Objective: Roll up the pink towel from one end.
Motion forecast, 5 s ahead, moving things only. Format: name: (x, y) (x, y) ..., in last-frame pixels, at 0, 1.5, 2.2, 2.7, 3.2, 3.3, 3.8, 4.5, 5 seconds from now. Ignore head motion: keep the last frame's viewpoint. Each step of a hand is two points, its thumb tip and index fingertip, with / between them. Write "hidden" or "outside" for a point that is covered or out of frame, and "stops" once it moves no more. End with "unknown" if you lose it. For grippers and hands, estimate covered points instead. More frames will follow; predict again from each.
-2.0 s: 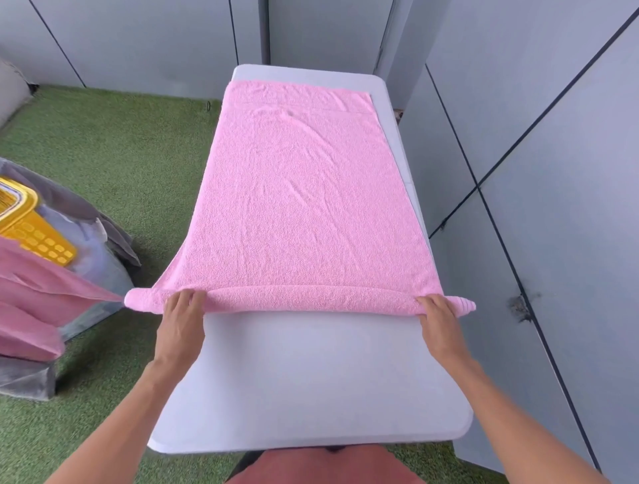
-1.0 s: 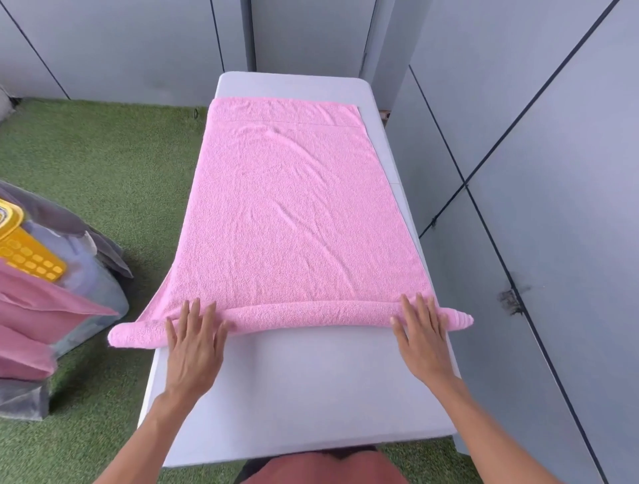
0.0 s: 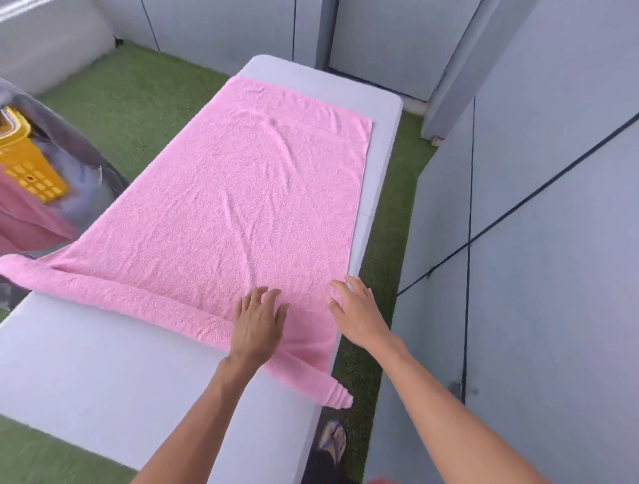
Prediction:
pink terry towel: (240, 220) (261, 193) (267, 188) (266, 187) (267, 194) (268, 197) (263, 221) (234, 240) (236, 226)
left hand: (285, 303)/(277, 297) (362, 199)/(340, 181) (364, 183)/(342, 167) (353, 189)/(334, 175) (357, 198)/(338, 183) (344, 205)/(324, 190) (278, 294)/(262, 276) (147, 382)/(168, 340) (75, 325)/(99, 290)
right hand: (331, 297)/(332, 281) (359, 164)/(360, 145) (348, 151)/(349, 135) (358, 154)/(360, 139) (364, 156)/(368, 140) (361, 163)/(366, 147) (307, 274)/(309, 248) (268, 388)/(258, 350) (276, 384)/(273, 349)

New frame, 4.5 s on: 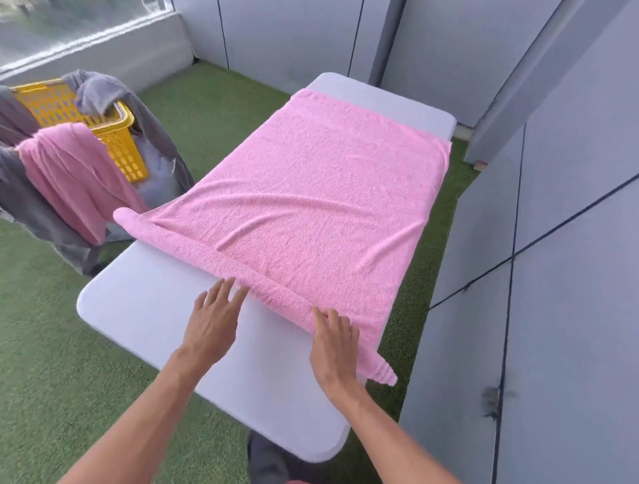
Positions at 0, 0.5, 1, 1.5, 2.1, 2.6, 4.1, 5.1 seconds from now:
pink terry towel: (305, 215) (304, 205) (288, 208) (278, 200) (281, 196) (279, 201) (284, 194) (282, 200)
left hand: (220, 323)/(240, 291) (166, 270)/(187, 244) (158, 263)/(171, 257) (153, 264)/(166, 247) (156, 232)/(169, 227) (168, 233)/(184, 232) (172, 225)/(188, 217) (166, 229)/(179, 222)
right hand: (319, 347)/(314, 312) (326, 345)/(326, 314) (342, 348)/(328, 328) (303, 340)/(321, 318) (326, 331)/(328, 315) (325, 326)/(333, 326) (333, 304)/(341, 286) (327, 303)/(333, 287)

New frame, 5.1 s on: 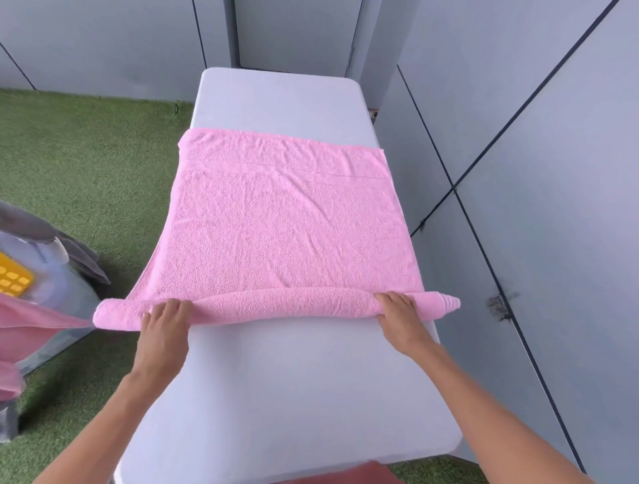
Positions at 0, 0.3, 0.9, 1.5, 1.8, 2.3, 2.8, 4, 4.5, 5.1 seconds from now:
pink terry towel: (285, 239) (282, 254) (283, 252) (282, 259) (281, 263) (281, 263) (280, 277) stops
left hand: (169, 340)/(180, 323) (173, 330)/(180, 312) (182, 342)/(188, 314) (205, 338)/(201, 310) (188, 337)/(197, 314) (200, 343)/(200, 301) (182, 319)/(196, 300) (174, 312)/(199, 296) (188, 337)/(196, 305) (193, 336)/(185, 299)
right hand: (382, 314)/(376, 296) (382, 326)/(376, 307) (373, 320)/(368, 294) (366, 319)/(368, 294) (379, 313)/(368, 294) (368, 323)/(371, 291) (378, 313)/(372, 298) (386, 316)/(373, 293) (387, 310)/(372, 290) (384, 322)/(379, 289)

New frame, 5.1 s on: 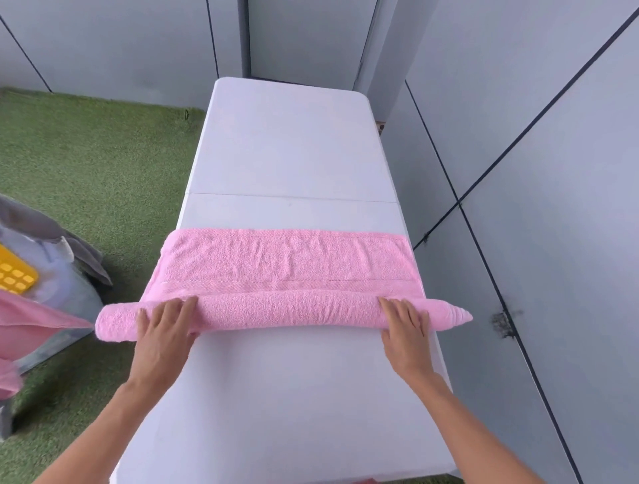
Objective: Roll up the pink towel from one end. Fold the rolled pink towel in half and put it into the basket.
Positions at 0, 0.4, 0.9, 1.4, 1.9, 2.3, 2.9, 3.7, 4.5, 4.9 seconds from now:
pink terry towel: (286, 289) (285, 303) (283, 295) (284, 304) (286, 316) (287, 299) (313, 325) (312, 328) outside outside
left hand: (196, 343)/(190, 304) (180, 332)/(192, 303) (180, 323)/(195, 298) (202, 340)/(194, 297) (180, 313)/(196, 289) (191, 316)/(191, 290) (311, 343)/(285, 344) (307, 347)/(288, 360) outside outside
right hand: (388, 335)/(383, 302) (398, 314)/(379, 296) (383, 318)/(383, 298) (376, 324)/(379, 293) (389, 315)/(389, 299) (387, 310)/(395, 296) (334, 344)/(343, 321) (313, 377)/(342, 319) outside outside

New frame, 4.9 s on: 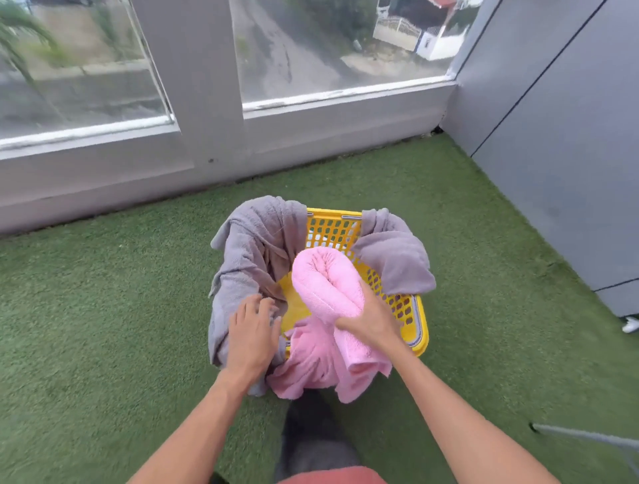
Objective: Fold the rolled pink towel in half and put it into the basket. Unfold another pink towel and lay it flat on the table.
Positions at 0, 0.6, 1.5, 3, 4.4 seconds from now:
pink terry towel: (337, 304) (329, 287) (338, 263) hidden hidden
pink terry towel: (315, 364) (315, 364) (325, 330) outside outside
left hand: (280, 320)/(273, 308) (270, 301)/(256, 282) (293, 304)/(293, 297) outside outside
right hand: (335, 321)/(362, 278) (339, 310)/(339, 288) (321, 295)/(323, 297) outside outside

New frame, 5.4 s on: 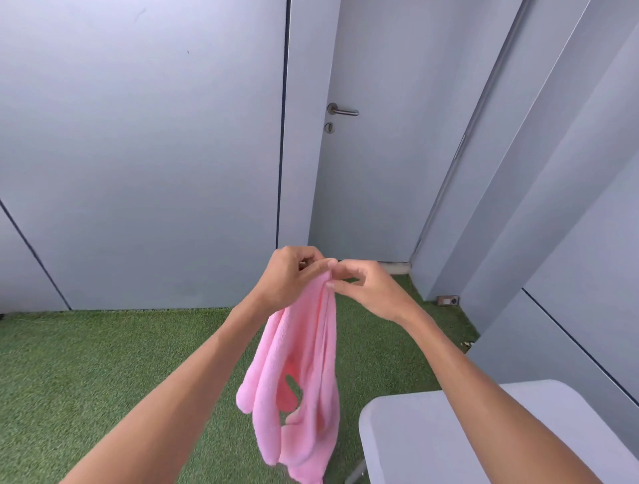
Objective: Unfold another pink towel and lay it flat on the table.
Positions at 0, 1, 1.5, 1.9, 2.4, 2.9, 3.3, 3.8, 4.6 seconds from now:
pink terry towel: (298, 374) (293, 391) (284, 392) (302, 386) (294, 404) (286, 433) (301, 401) (307, 412) (289, 420)
left hand: (334, 258)/(323, 276) (313, 291)/(303, 292) (322, 295)/(304, 303) (279, 315)/(236, 321) (313, 307)/(287, 318) (328, 334)/(310, 341) (287, 333)/(264, 353) (320, 334)/(294, 349) (254, 369)/(232, 377)
right hand: (327, 284)/(324, 277) (326, 293)/(325, 295) (310, 316)/(309, 315) (364, 281)/(364, 280) (323, 311)/(325, 310) (325, 332)/(317, 311) (392, 286)/(401, 289) (364, 310)/(365, 313) (371, 333)/(370, 336)

